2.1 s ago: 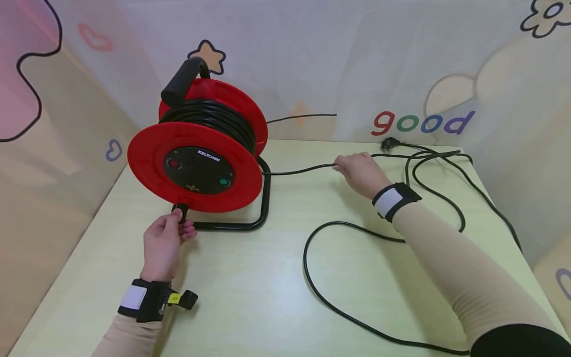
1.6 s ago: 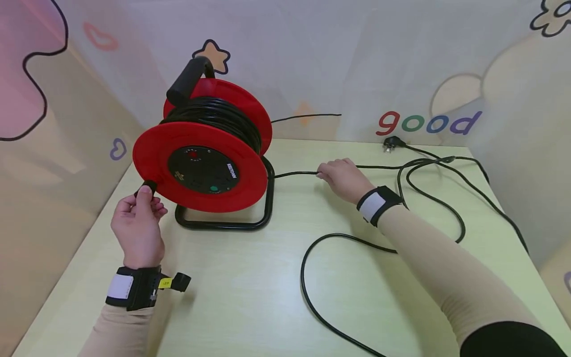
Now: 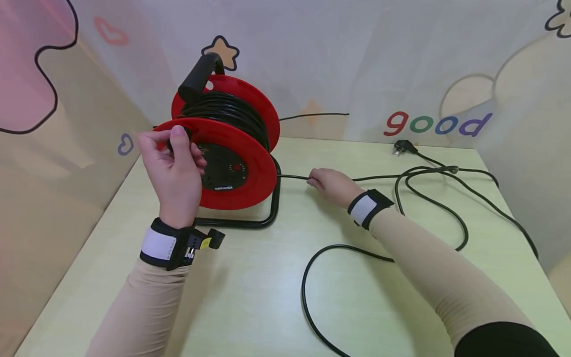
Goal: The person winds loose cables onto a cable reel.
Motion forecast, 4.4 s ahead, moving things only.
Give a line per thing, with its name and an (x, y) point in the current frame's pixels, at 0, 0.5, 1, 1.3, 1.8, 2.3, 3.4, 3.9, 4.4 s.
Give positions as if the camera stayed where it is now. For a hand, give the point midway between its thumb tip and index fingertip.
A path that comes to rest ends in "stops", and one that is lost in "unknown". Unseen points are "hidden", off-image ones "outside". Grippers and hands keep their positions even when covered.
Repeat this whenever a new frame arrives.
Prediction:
black power cable with plug: (387, 259) (389, 259) (392, 265) (394, 266) (393, 266) (389, 251) (398, 250) (443, 221) (446, 220)
left hand: (192, 135) (225, 139) (256, 152) (280, 174) (283, 196) (279, 201) stops
right hand: (312, 183) (316, 184) (324, 186) (326, 184) (324, 184) (343, 186) (349, 186) (426, 124) (471, 152)

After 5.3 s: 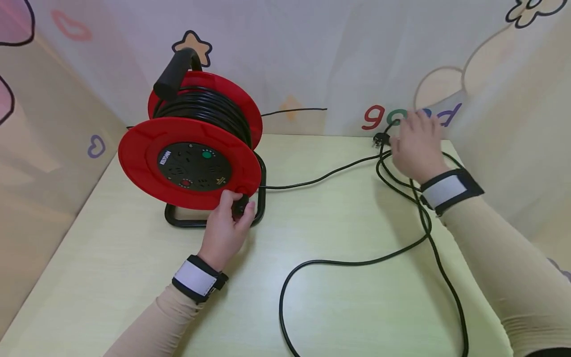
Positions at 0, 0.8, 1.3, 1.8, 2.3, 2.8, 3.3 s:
black power cable with plug: (419, 210) (386, 220) (382, 223) (386, 224) (381, 225) (362, 231) hidden
left hand: (256, 201) (253, 200) (230, 210) (206, 209) (191, 205) (158, 192) unknown
right hand: (390, 135) (348, 171) (344, 170) (351, 172) (341, 175) (315, 180) unknown

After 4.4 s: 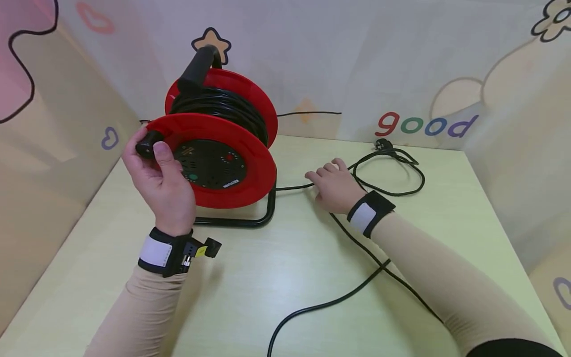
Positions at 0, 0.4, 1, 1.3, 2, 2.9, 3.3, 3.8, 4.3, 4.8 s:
black power cable with plug: (354, 239) (395, 234) (408, 241) (407, 246) (417, 237) (416, 247) (407, 250) (401, 250) (381, 255) (386, 248)
left hand: (170, 138) (164, 141) (165, 142) (165, 141) (172, 138) (210, 134) (239, 142) (279, 180) (264, 203) (241, 207)
right hand: (316, 185) (353, 172) (368, 167) (369, 171) (375, 175) (359, 178) (347, 179) (333, 178) (317, 171) (332, 168)

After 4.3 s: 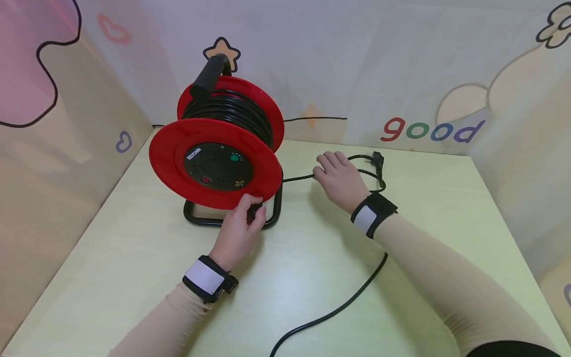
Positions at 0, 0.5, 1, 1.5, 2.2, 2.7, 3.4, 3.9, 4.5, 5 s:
black power cable with plug: (385, 258) (391, 251) (403, 252) (403, 252) (399, 240) (375, 229) (364, 223) (360, 219) (348, 220) (347, 218)
left hand: (270, 205) (247, 208) (235, 207) stops
right hand: (322, 174) (337, 172) (361, 178) (365, 181) (417, 143) (445, 164) (407, 173) (386, 198) (389, 181) (366, 181)

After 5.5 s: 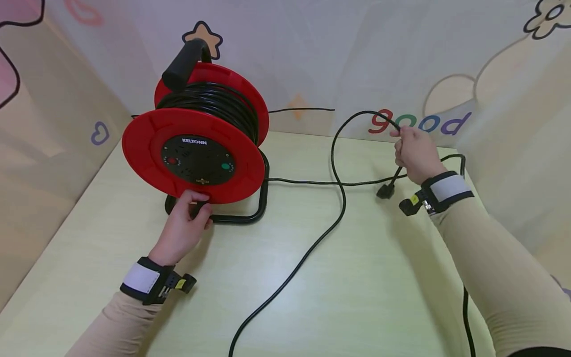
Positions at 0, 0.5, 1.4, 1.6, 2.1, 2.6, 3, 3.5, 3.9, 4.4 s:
black power cable with plug: (344, 203) (354, 203) (360, 206) (362, 207) (361, 215) (388, 226) (389, 224) (390, 223) (364, 223) (359, 222)
left hand: (219, 201) (219, 202) (220, 202) (219, 202) (219, 202) (219, 202) (215, 203) (183, 194) (144, 165) (145, 143)
right hand: (389, 137) (402, 127) unknown

